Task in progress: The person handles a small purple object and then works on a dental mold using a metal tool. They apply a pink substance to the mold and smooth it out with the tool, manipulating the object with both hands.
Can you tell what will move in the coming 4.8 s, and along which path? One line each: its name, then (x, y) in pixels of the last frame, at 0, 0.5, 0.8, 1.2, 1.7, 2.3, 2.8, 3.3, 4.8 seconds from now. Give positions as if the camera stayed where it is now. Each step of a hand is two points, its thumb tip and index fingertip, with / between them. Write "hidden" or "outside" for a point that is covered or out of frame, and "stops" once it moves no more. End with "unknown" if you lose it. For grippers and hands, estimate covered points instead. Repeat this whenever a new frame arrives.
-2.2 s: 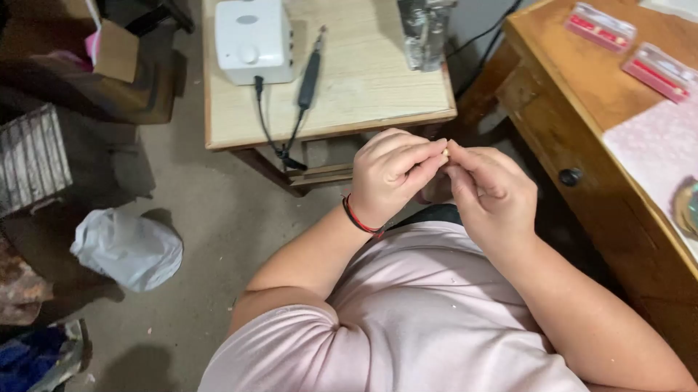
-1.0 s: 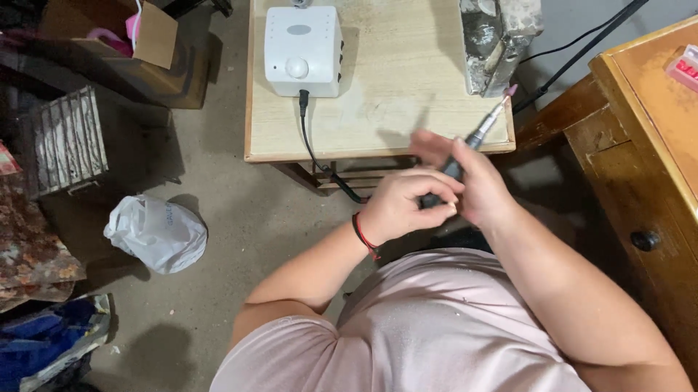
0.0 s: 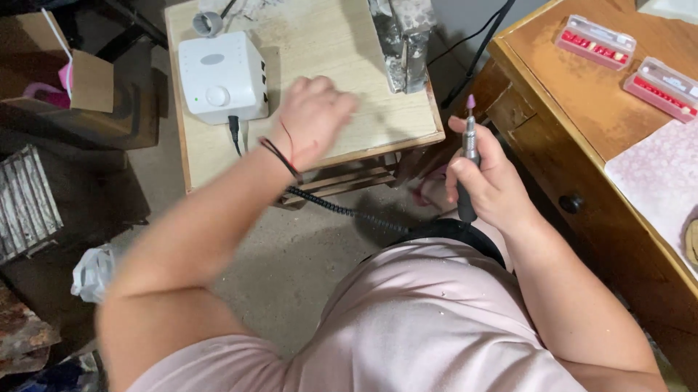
rotary handpiece with purple bit: (468, 169) (470, 184) (476, 184) (471, 180) stops
small artificial tooth: (419, 191) (440, 180) (445, 181) stops
left hand: (351, 119)/(354, 111) (446, 180)/(442, 168) (450, 181)/(446, 172) (448, 177)/(444, 171) (443, 173)/(440, 168) (446, 173)/(441, 168) (444, 174)/(439, 171) (445, 172)/(441, 169) (448, 175)/(444, 168)
right hand: (455, 159)/(450, 128) (432, 189)/(453, 195) (436, 186)/(460, 199) (434, 184)/(457, 197) (438, 177)/(455, 195) (441, 181)/(458, 192) (439, 183)/(458, 188) (438, 182)/(458, 186) (439, 183)/(462, 191)

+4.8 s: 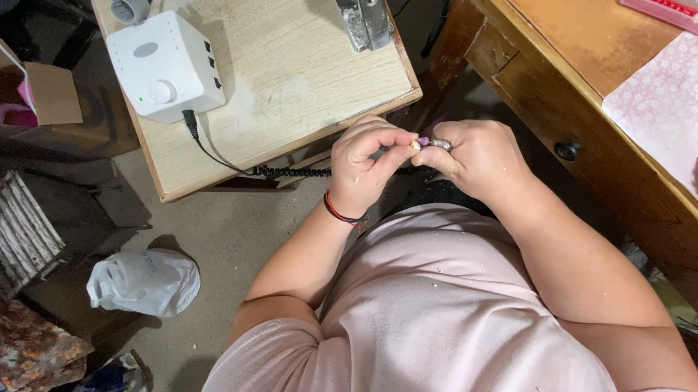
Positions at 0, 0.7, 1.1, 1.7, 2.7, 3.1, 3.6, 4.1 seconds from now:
right hand: (412, 152)/(442, 155) (413, 157)/(442, 154) (412, 155)/(440, 152) (412, 154)/(439, 150) (414, 148)/(438, 160) (413, 149)/(437, 159) (412, 148)/(438, 159) (417, 145)/(428, 160)

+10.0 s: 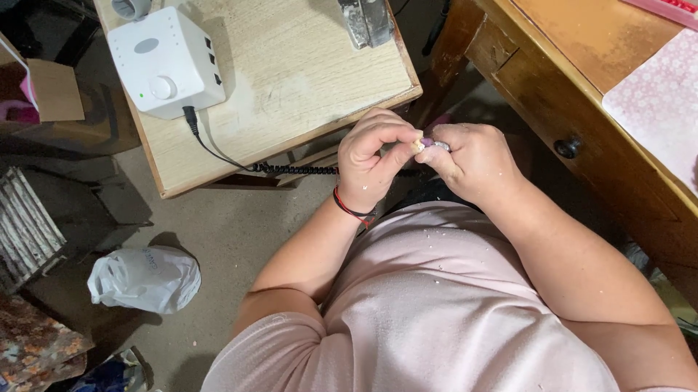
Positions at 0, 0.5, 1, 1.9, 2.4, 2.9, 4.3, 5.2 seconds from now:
rotary handpiece with purple bit: (442, 146) (443, 145) (467, 137) (467, 141) (469, 143) (465, 138) (450, 131) (263, 67)
small artificial tooth: (419, 144) (417, 137) (423, 139) (430, 149) (432, 151) hidden hidden hidden
left hand: (421, 141)/(419, 135) (421, 136)/(416, 130) (423, 140)/(419, 133) (433, 152)/(433, 140) (434, 152)/(434, 139) (429, 149)/(437, 137) (377, 167)/(374, 164) (309, 101)/(294, 76)
right hand: (417, 145)/(439, 156) (418, 140)/(435, 152) (428, 140)/(429, 146) (437, 148)/(433, 152) (439, 151)/(436, 155) (436, 146)/(433, 152) (404, 121)/(413, 98) (435, 152)/(421, 125)

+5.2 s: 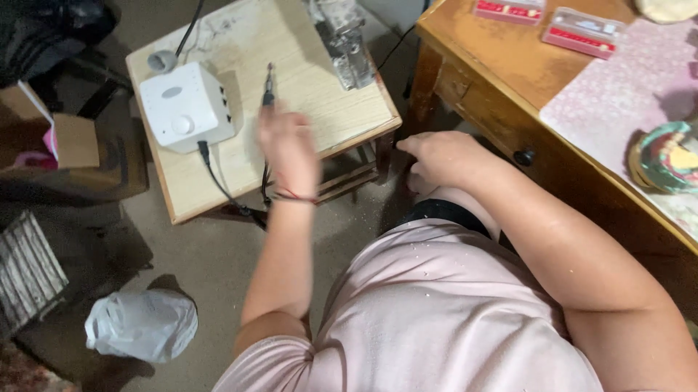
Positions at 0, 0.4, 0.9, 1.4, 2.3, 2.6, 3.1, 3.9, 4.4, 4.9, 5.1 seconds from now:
dental molds on hinged articulator: (671, 156) (671, 156) (671, 156) (671, 156) outside outside (641, 192) (629, 191) (630, 190) stops
left hand: (307, 131)/(295, 111) (469, 168)/(476, 159) (576, 93)/(575, 89) (651, 75)/(646, 78) outside outside outside outside outside outside outside
right hand: (415, 168)/(402, 147) (415, 188)/(393, 173) outside outside outside outside outside outside outside outside outside

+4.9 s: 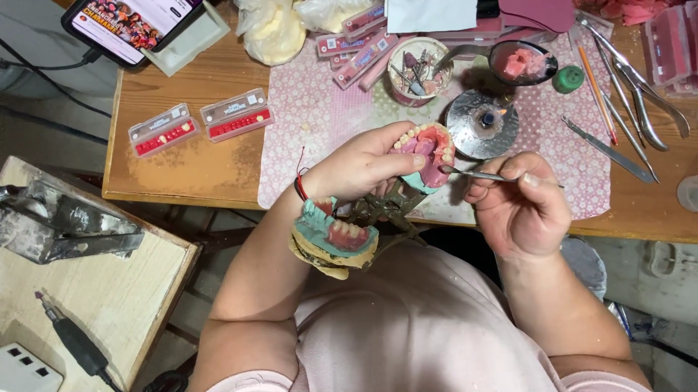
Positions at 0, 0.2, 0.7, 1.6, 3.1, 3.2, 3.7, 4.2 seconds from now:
metal wax spatula: (502, 177) (498, 176) (497, 178) (524, 188) (507, 182) (505, 181) (569, 146) (566, 134)
left hand: (424, 159)/(438, 147) (422, 160)/(435, 148) (424, 159)/(430, 152) (425, 161)/(424, 157) (424, 160)/(432, 151) (424, 160)/(431, 152) (420, 156)/(429, 148) (421, 157)/(423, 151)
right hand: (523, 183)/(508, 176) (519, 182)/(506, 174) (521, 182)/(503, 175) (537, 189)/(518, 184) (523, 187)/(510, 179) (519, 184)/(507, 178) (587, 137)/(567, 137) (599, 123)/(563, 126)

